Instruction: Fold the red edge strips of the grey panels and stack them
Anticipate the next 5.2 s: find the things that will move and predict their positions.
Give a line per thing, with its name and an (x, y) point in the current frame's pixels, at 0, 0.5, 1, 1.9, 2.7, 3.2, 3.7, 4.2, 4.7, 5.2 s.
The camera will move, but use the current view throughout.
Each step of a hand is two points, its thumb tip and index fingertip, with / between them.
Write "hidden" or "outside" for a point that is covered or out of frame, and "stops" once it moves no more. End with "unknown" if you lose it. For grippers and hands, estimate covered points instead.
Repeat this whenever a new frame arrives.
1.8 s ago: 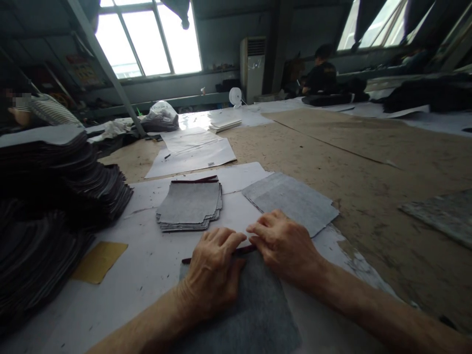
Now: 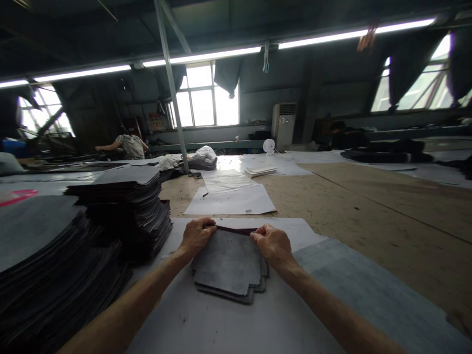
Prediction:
grey panel with red edge: (365, 290) (365, 290) (365, 290) (373, 286) hidden outside outside outside outside outside
left hand: (218, 223)/(215, 224) (213, 231)/(216, 229) (213, 231)/(216, 227) (362, 336)/(368, 331) (327, 291)/(320, 285) outside/(281, 337) outside/(281, 340) (279, 352)/outside outside (253, 347)/(283, 349)
right hand: (252, 228)/(257, 236) (253, 232)/(257, 230) (362, 338)/(356, 321) (376, 319)/(376, 333) outside outside (303, 344)/(292, 330) (324, 348)/outside outside outside

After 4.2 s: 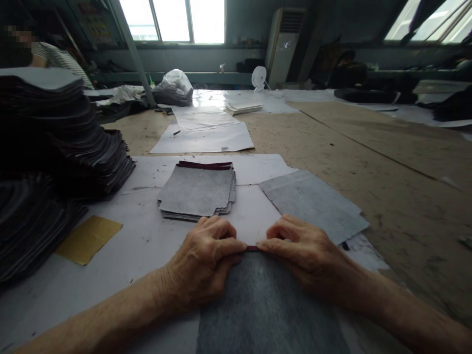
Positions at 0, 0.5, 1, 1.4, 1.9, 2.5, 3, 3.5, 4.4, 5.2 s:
grey panel with red edge: (265, 307) (260, 309) (252, 311) (244, 304) (244, 307) (266, 329) (294, 326) (298, 319) (301, 316) (275, 313)
left hand: (235, 251)/(251, 252) (227, 255)/(248, 257) (212, 251)/(238, 249) (201, 250)/(226, 251) (184, 235)/(210, 232) (184, 238)/(202, 241) (293, 253)/(307, 247) (297, 253)/(317, 258) (296, 272)/(317, 266) (238, 257)/(257, 249)
right hand: (274, 245)/(258, 251) (270, 265)/(257, 266) (257, 257)/(253, 263) (253, 264)/(234, 249) (254, 263)/(232, 244) (270, 273)/(250, 254) (363, 295)/(325, 265) (355, 296)/(319, 268) (346, 281)/(313, 257) (341, 257)/(319, 253)

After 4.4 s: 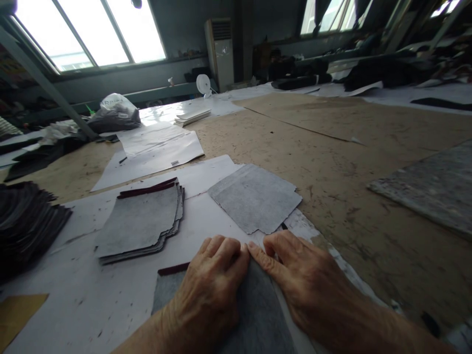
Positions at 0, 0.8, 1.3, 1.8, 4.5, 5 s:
grey panel with red edge: (243, 317) (223, 322) (208, 290) (137, 295) (133, 220) (133, 220)
grey panel with red edge: (255, 198) (255, 198) (255, 198) (255, 198) (245, 182) (227, 243)
left hand: (234, 272)/(254, 257) (176, 280)/(193, 264) (165, 284)/(168, 281) (78, 275)/(90, 285) (236, 217)/(225, 200) (205, 220)/(210, 226)
right hand: (276, 263)/(248, 250) (269, 241)/(257, 243) unknown

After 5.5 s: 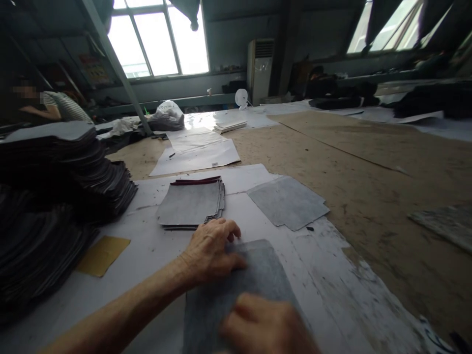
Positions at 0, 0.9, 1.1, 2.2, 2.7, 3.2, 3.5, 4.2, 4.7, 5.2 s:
grey panel with red edge: (240, 293) (245, 302) (246, 299) (232, 295) (223, 287) (219, 281) (218, 282) (237, 297) (272, 299) (280, 291)
left hand: (241, 259)/(239, 240) (232, 253)/(244, 256) (228, 256)/(244, 262) (210, 258)/(225, 255) (199, 251)/(214, 250) (184, 283)/(204, 273) (186, 290)/(207, 273) (184, 283)/(207, 275) (264, 251)/(277, 246) (263, 261)/(288, 247)

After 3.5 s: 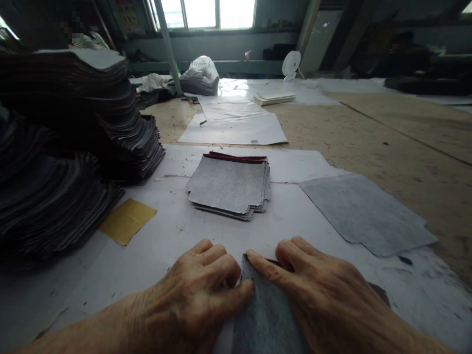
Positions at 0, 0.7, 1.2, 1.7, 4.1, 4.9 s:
grey panel with red edge: (286, 320) outside outside outside (346, 319) (229, 184)
left hand: (231, 308)/(259, 292) (229, 297)/(263, 299) (346, 282)/(368, 281) (343, 297)/(394, 291) (306, 268)/(293, 283) (217, 148)/(212, 152)
right hand: (295, 282)/(252, 255) (392, 320)/(352, 298) outside/(399, 313) (429, 351)/(375, 295) (376, 258)/(382, 288) (258, 151)/(263, 156)

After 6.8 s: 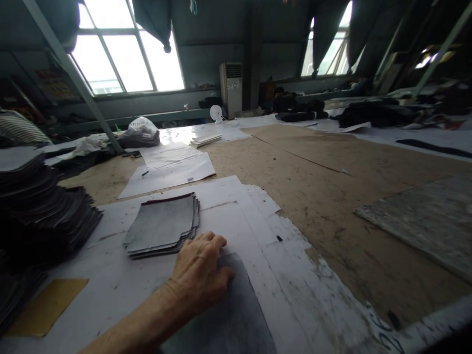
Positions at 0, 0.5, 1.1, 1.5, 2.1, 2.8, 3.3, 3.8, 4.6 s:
grey panel with red edge: (221, 315) (191, 331) (214, 318) (206, 324) (194, 324) (172, 312) (184, 311) (214, 307) (236, 300)
left hand: (225, 267)/(227, 249) (188, 295)/(192, 270) (187, 280)/(210, 273) (192, 286)/(209, 278) (160, 291)/(183, 276) (141, 338)/(166, 304) (143, 335)/(167, 314) (172, 300)/(188, 282) (224, 269)/(246, 257)

